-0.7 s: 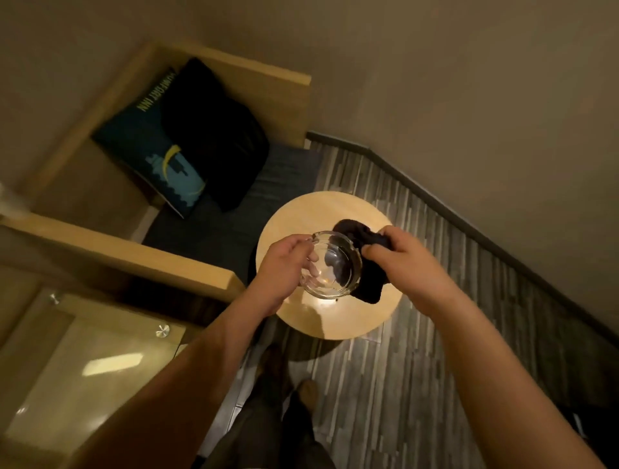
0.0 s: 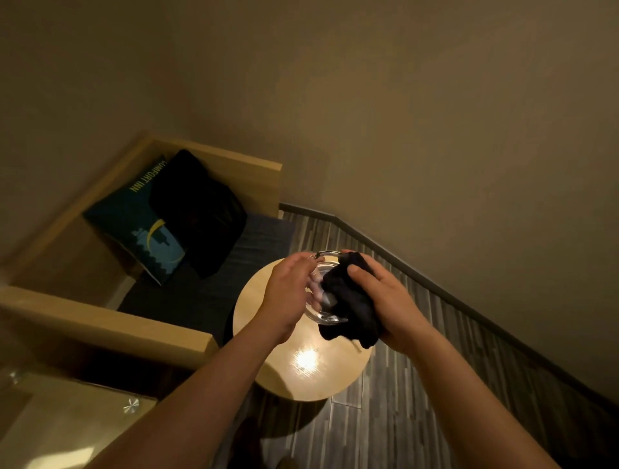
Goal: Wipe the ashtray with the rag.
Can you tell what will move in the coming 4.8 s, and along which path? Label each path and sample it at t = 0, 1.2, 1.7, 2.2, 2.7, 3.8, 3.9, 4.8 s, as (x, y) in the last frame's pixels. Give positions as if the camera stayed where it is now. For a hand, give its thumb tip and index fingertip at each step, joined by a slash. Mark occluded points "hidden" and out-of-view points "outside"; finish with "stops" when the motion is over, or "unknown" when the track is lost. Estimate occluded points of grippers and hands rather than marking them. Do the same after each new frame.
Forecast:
clear glass ashtray: (334, 287) (352, 286) (353, 278) (354, 272) (342, 310) (335, 305) (332, 306) (311, 308)
dark rag: (351, 300) (371, 305) (356, 307) (356, 300) (367, 308) (343, 323) (340, 329) (324, 317)
left hand: (310, 262)/(322, 271) (337, 250)/(340, 280) (329, 259)/(340, 282) (323, 248)/(336, 269) (339, 261)/(337, 292) (313, 289)/(326, 303) (308, 291)/(321, 306) (294, 281)/(308, 303)
right hand: (349, 267)/(339, 257) (371, 275)/(364, 268) (368, 284)/(365, 271) (365, 281)/(362, 266) (356, 289)/(343, 274) (334, 304)/(353, 291) (321, 315)/(352, 294) (297, 322)/(334, 277)

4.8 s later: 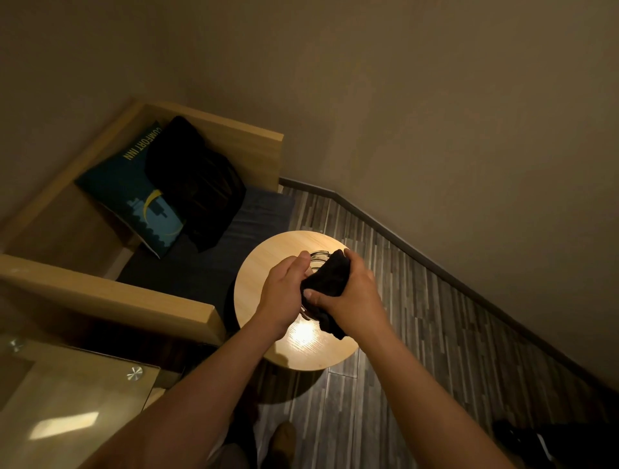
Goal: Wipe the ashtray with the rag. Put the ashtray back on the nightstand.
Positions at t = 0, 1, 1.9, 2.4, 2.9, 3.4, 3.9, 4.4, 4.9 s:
clear glass ashtray: (319, 278) (292, 267) (244, 336) (234, 331) (125, 388) outside outside outside outside
dark rag: (328, 290) (343, 285) (297, 323) (304, 308) (304, 308) (304, 308) hidden hidden hidden
left hand: (302, 251)/(316, 274) (263, 246)/(280, 266) (224, 323)/(239, 335) (204, 323)/(227, 331) (85, 410)/(113, 401) outside outside outside outside
right hand: (304, 293)/(342, 248) (369, 256)/(333, 259) (301, 316)/(305, 321) (262, 314)/(252, 331) (157, 360)/(150, 377) outside outside outside outside

